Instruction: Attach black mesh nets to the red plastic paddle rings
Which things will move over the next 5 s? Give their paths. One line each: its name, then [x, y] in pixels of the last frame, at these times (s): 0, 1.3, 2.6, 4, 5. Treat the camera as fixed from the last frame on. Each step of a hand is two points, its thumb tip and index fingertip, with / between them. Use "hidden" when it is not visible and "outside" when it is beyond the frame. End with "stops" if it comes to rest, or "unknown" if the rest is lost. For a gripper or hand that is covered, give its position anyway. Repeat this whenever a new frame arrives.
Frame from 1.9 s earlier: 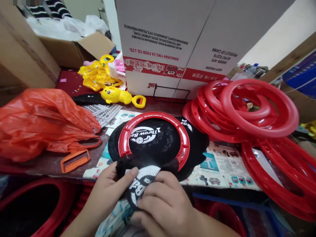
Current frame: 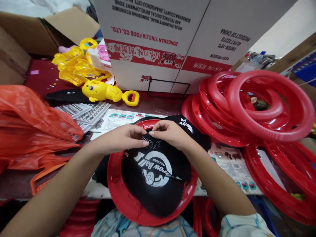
red plastic paddle ring: [152, 171] [148, 164] [149, 171] [152, 179] [140, 175]
black mesh net with white logo: [156, 172] [148, 158] [150, 162] [155, 167] [145, 162]
left hand: [151, 142]/[149, 142] [136, 127]/[133, 132] [137, 132]/[144, 129] [157, 124]/[158, 123] [139, 131]/[137, 134]
right hand: [149, 132]/[153, 133] [148, 131]/[141, 129] [150, 124]/[152, 128] [155, 133]/[152, 131] [146, 130]/[145, 131]

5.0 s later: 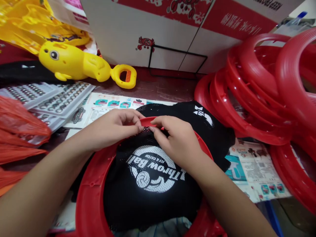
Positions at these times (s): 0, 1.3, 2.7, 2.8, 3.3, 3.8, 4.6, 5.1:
red plastic paddle ring: [146, 191] [150, 193] [155, 200] [155, 200] [151, 200] [147, 196] [149, 195] [151, 196]
black mesh net with white logo: [153, 176] [155, 178] [157, 182] [158, 182] [155, 183] stops
left hand: [141, 128]/[139, 132] [149, 133]/[153, 134] [161, 121]/[160, 118] [168, 125]/[167, 126] [157, 138]/[154, 137] [155, 133]/[151, 137] stops
right hand: [153, 126]/[149, 127] [166, 125]/[159, 114] [170, 135]/[171, 140] [172, 135]/[171, 139] [168, 133]/[164, 137] [168, 133]/[164, 136] [176, 136]/[175, 142] [180, 136]/[178, 143]

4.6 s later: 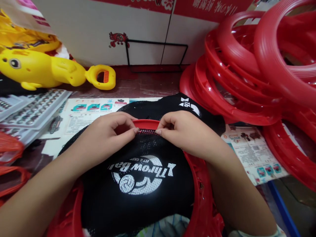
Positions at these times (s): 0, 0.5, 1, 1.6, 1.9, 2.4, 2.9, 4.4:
red plastic paddle ring: [134, 194] [136, 195] [138, 195] [137, 193] [142, 198] [138, 197] [135, 198] [134, 195]
black mesh net with white logo: [137, 180] [138, 181] [139, 179] [136, 179] [137, 183] [133, 182] [131, 183] [133, 180]
left hand: [137, 129]/[136, 132] [136, 129]/[136, 133] [135, 132]/[152, 131] [123, 127]/[130, 120] [119, 139]/[118, 119] [132, 121]/[133, 125] [130, 126]/[131, 129] [131, 123]/[129, 129]
right hand: [160, 129]/[160, 135] [164, 128]/[163, 136] [165, 129]/[164, 136] [157, 129]/[161, 126] [148, 144]/[158, 147] [151, 143]/[155, 144] [150, 136]/[144, 136] [151, 131]/[143, 130]

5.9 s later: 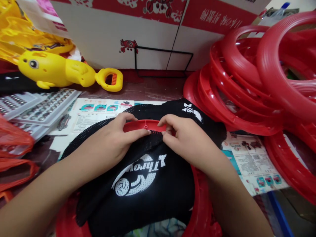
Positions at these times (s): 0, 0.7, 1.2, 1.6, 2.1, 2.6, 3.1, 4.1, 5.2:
red plastic paddle ring: [136, 194] [135, 195] [135, 194] [135, 197] [132, 182] [142, 198] [139, 197] [134, 193] [134, 191]
black mesh net with white logo: [137, 181] [138, 182] [137, 181] [136, 183] [132, 174] [137, 187] [135, 184] [133, 183] [134, 181]
left hand: [134, 135]/[149, 132] [134, 137]/[145, 130] [133, 135]/[145, 129] [135, 133]/[141, 123] [110, 125]/[110, 111] [108, 142]/[105, 128] [137, 126]/[135, 128] [133, 122]/[131, 127] [133, 121]/[133, 124]
right hand: [168, 132]/[158, 129] [171, 130]/[162, 125] [172, 129]/[160, 123] [171, 127]/[167, 126] [160, 146]/[156, 146] [151, 145]/[150, 123] [162, 138]/[141, 126] [150, 131]/[140, 130] [151, 130]/[141, 128]

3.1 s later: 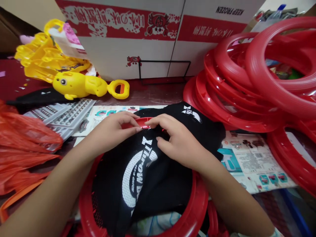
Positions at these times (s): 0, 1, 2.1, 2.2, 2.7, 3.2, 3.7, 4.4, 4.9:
red plastic paddle ring: [144, 184] [140, 182] [139, 181] [139, 181] [136, 179] [135, 179] [136, 181] [138, 179] [144, 190]
black mesh net with white logo: [141, 174] [139, 174] [139, 174] [139, 174] [137, 172] [137, 173] [136, 174] [136, 181] [143, 183]
left hand: [141, 127]/[140, 129] [138, 123]/[137, 128] [138, 122]/[138, 125] [138, 123]/[139, 124] [140, 128]/[146, 125] [139, 129]/[151, 126] [139, 129]/[149, 125] [116, 136]/[119, 124] [129, 140]/[129, 130]
right hand: [162, 136]/[145, 126] [153, 130]/[144, 130] [153, 130]/[145, 129] [155, 128]/[146, 125] [159, 123]/[151, 115] [158, 122]/[152, 116] [158, 123]/[154, 119] [152, 144]/[159, 137] [157, 138]/[150, 138]

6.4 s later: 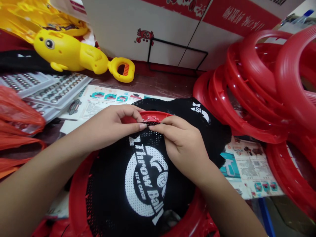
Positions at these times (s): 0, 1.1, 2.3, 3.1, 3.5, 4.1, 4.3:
red plastic paddle ring: [138, 184] [137, 184] [136, 179] [141, 183] [136, 188] [140, 200] [139, 198]
black mesh net with white logo: [141, 179] [142, 178] [142, 175] [143, 179] [137, 183] [138, 191] [137, 192]
left hand: [147, 124]/[141, 127] [145, 119]/[141, 121] [150, 128]/[158, 119] [139, 122]/[139, 122] [130, 119]/[129, 114] [148, 122]/[153, 127] [145, 127]/[150, 129]
right hand: [166, 128]/[147, 126] [165, 123]/[157, 116] [169, 119]/[161, 110] [165, 144]/[176, 155] [164, 147]/[169, 156] [154, 147]/[152, 127] [158, 143]/[150, 132]

